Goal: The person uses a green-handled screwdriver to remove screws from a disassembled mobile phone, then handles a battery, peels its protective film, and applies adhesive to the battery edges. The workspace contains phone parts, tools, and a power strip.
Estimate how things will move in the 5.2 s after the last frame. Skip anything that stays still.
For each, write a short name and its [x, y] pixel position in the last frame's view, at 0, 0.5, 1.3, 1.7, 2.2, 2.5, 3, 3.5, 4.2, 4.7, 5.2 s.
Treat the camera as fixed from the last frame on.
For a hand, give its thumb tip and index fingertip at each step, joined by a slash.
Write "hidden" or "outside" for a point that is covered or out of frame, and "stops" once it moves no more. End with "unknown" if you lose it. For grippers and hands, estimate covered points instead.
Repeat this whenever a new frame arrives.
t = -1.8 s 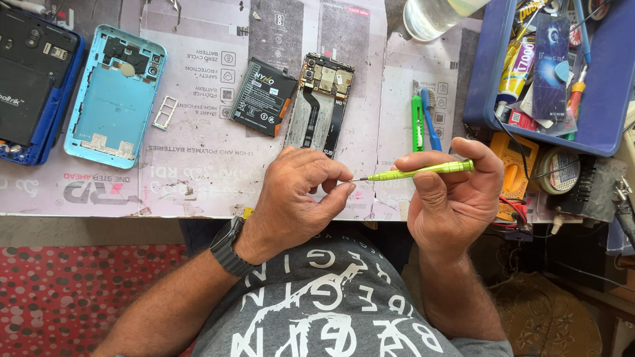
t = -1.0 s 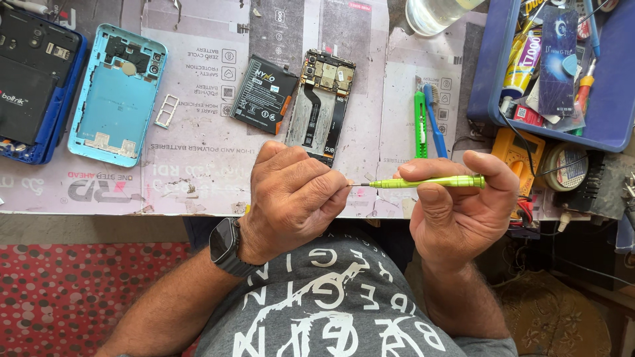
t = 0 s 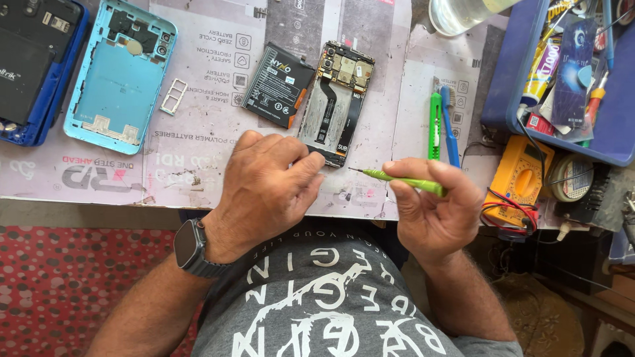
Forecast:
green-handled screwdriver: [397, 178] [359, 179] [346, 175] [340, 172] [339, 173] [332, 173] [351, 182] [338, 178] [343, 191] [361, 199] [438, 141]
left hand: [322, 177]/[321, 162] [315, 175]/[315, 161] [314, 176]/[315, 162] [311, 168]/[313, 165] [312, 168]/[315, 163] [310, 166]/[316, 161] [310, 167]/[316, 165] [311, 168]/[317, 162] [316, 169]/[319, 168] stops
right hand: [400, 187]/[440, 163] [366, 184]/[393, 164] [354, 184]/[383, 168] [366, 181]/[371, 163] [359, 178]/[367, 164] [367, 178]/[362, 170] [353, 179]/[367, 153] [352, 176]/[366, 161] [365, 181]/[375, 166] [361, 181]/[374, 166] [396, 134]/[435, 101]

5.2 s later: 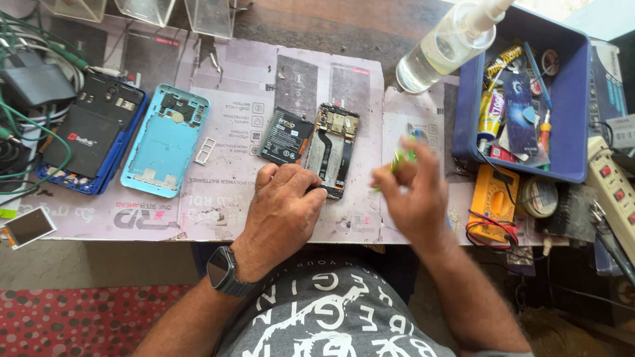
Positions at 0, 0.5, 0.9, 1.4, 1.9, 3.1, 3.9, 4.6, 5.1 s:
green-handled screwdriver: [395, 164] [403, 166] [409, 168] stops
black phone battery with orange strip: [286, 138] [286, 138] [286, 138] [286, 138] [286, 138] [284, 140] [288, 167] [304, 179] [300, 188]
left hand: [319, 200]/[323, 197] [315, 199]/[319, 189] [311, 201]/[318, 193] [302, 188]/[298, 186] [290, 204]/[287, 201] [296, 165]/[261, 132] [248, 174]/[305, 150] [270, 183]/[314, 158] [289, 178]/[289, 160]
right hand: [376, 171]/[400, 143] [372, 143]/[374, 129] [356, 120]/[349, 110] [326, 172]/[310, 151] [316, 204]/[325, 201] [311, 205]/[344, 164] [324, 238]/[339, 174] [315, 262]/[307, 185] [333, 228]/[348, 176]

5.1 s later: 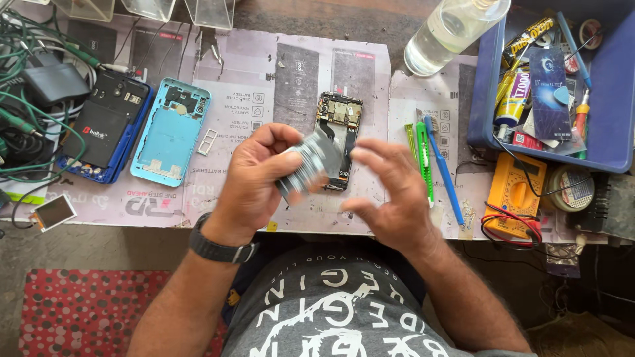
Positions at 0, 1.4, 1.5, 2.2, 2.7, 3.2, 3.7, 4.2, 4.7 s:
black phone battery with orange strip: [308, 167] [335, 142] [336, 142] [312, 134] [316, 138] [315, 138] [315, 135] [316, 137] [324, 152]
left hand: [295, 155]/[297, 138] [321, 174]/[318, 149] [324, 176]/[317, 148] [315, 166]/[288, 125] [326, 175]/[291, 124] [321, 172]/[290, 129] [315, 171]/[290, 128] [327, 175]/[291, 134] [316, 182]/[322, 152]
right hand: [339, 207]/[355, 153] [350, 124]/[343, 102] [353, 121]/[347, 101] [339, 140]/[337, 115] [347, 132]/[343, 117] [348, 137]/[341, 115] [346, 140]/[341, 114] [346, 140]/[341, 112] [338, 144]/[339, 120]

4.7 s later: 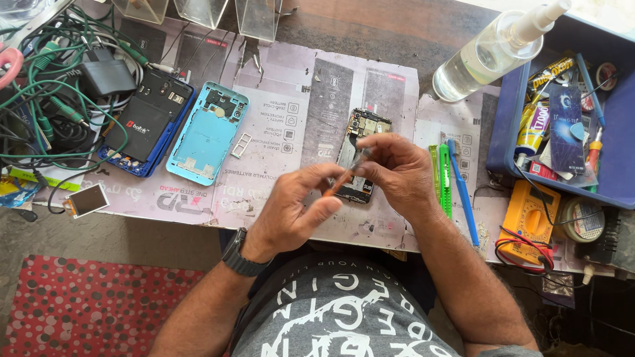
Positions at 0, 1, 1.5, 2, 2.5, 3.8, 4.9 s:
black phone battery with orange strip: [347, 174] [332, 176] stops
left hand: [340, 203]/[345, 174] [294, 166]/[337, 177] [293, 166]/[337, 175] [291, 168]/[336, 171] [289, 167]/[336, 168] [282, 164]/[329, 169] [280, 163]/[336, 169]
right hand: [359, 167]/[361, 144] [368, 169]/[353, 159] [368, 170]/[353, 159] [367, 172]/[353, 161] [367, 173]/[352, 162] [361, 174]/[344, 163] [364, 179]/[350, 156]

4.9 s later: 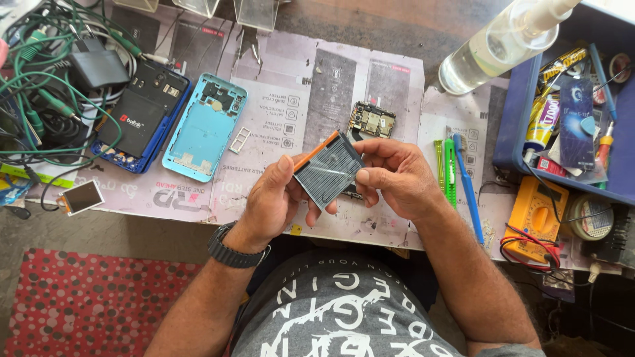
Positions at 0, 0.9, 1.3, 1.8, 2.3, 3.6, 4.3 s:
black phone battery with orange strip: [328, 170] [352, 199] [336, 161] [332, 164] [330, 167] [347, 162] [338, 176]
left hand: [280, 157]/[337, 163] [328, 197]/[339, 166] [322, 176]/[313, 161] [320, 178]/[310, 156] [313, 175]/[310, 153] [326, 185]/[324, 153] [315, 175]/[311, 169]
right hand: [366, 174]/[352, 149] [366, 170]/[360, 162] [352, 179]/[352, 133] [352, 174]/[346, 137] [360, 170]/[347, 135] [373, 161]/[364, 131] [359, 183]/[364, 177]

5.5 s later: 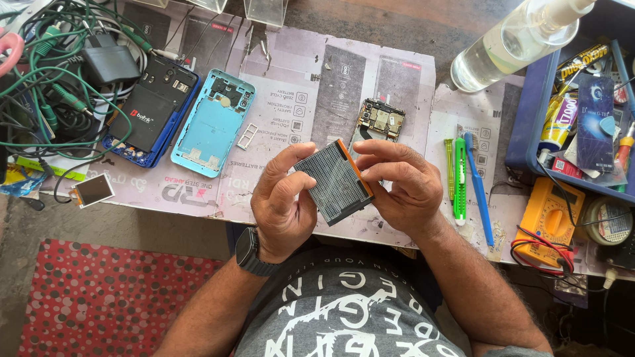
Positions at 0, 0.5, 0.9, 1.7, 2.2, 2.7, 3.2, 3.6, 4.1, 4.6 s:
black phone battery with orange strip: [334, 181] [334, 181] [346, 183] [366, 168] [360, 186] [357, 192] [354, 196] [357, 183] [355, 184] [368, 190]
left hand: [311, 176]/[310, 179] [312, 175]/[308, 179] [320, 175]/[317, 175] [333, 189]/[339, 161] [342, 208]/[350, 208] [339, 219]/[344, 220] [336, 219]/[331, 218] [320, 188]/[324, 176] [321, 169]/[323, 154] [331, 189]/[342, 172]
right hand: [354, 181]/[365, 175] [355, 178]/[363, 174] [356, 184]/[367, 168] [384, 165]/[378, 130] [375, 176]/[358, 146] [370, 177]/[350, 151] [366, 182]/[348, 156] [376, 174]/[361, 142] [373, 178]/[360, 144] [382, 176]/[368, 146]

